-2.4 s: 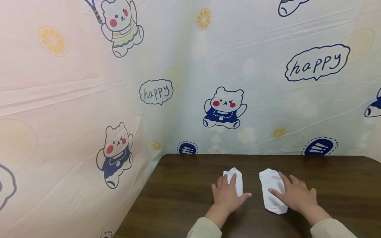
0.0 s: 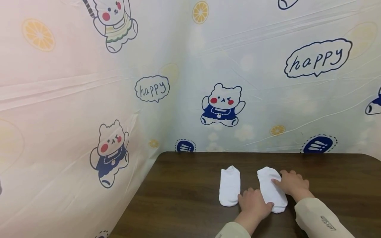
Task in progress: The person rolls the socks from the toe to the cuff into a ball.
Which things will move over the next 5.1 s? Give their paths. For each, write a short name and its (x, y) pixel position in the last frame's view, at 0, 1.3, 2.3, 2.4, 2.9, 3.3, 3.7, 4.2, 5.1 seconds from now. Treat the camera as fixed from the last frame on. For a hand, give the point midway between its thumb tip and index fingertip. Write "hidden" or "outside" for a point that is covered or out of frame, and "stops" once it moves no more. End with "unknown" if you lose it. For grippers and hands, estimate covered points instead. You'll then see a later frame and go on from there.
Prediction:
white ankle sock: (272, 189) (273, 191) (273, 191) (273, 191) (272, 186) (267, 184) (260, 183) (250, 182) (235, 182)
left hand: (261, 202) (259, 208) (261, 209) (261, 207) (260, 203) (255, 201) (247, 201) (237, 200) (221, 198)
right hand: (272, 178) (274, 182) (275, 182) (276, 181) (275, 176) (270, 173) (263, 173) (254, 172) (238, 171)

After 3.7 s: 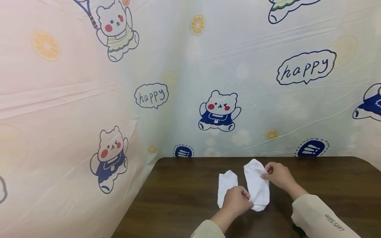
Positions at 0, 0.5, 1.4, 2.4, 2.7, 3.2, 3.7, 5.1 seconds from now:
white ankle sock: (257, 184) (248, 184) (233, 184) (228, 185) stops
left hand: (245, 202) (235, 202) (220, 201) (214, 200) (214, 200) (214, 202) (215, 202) (215, 205)
right hand: (260, 175) (250, 174) (236, 175) (230, 176) (230, 177) (230, 178) (230, 178) (233, 181)

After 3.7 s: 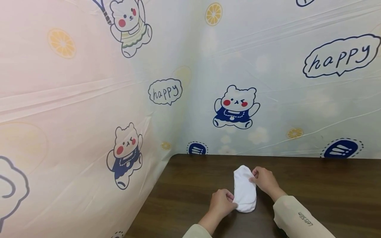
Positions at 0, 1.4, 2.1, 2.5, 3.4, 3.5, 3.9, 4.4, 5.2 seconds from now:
white ankle sock: (245, 188) (244, 189) (245, 189) (245, 188) (247, 189) (247, 189) (248, 191) (248, 191) (250, 194)
left hand: (230, 203) (230, 207) (234, 209) (233, 208) (235, 206) (235, 206) (233, 210) (237, 207) (239, 212)
right hand: (247, 179) (250, 183) (250, 195) (249, 201) (246, 209) stops

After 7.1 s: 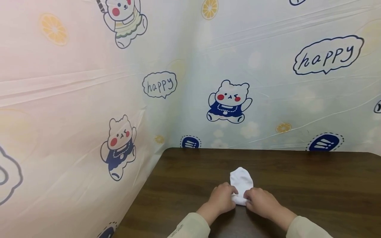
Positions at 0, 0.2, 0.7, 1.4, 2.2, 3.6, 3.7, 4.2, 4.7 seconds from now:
white ankle sock: (241, 184) (242, 185) (243, 186) (243, 186) (245, 187) stops
white ankle sock: (240, 200) (240, 200) (241, 201) (242, 200) (244, 202) (248, 204) (248, 203) (247, 200) (246, 200)
right hand: (242, 203) (242, 204) (243, 205) (242, 199) (245, 204) (249, 205) (249, 205) (247, 199) (248, 201)

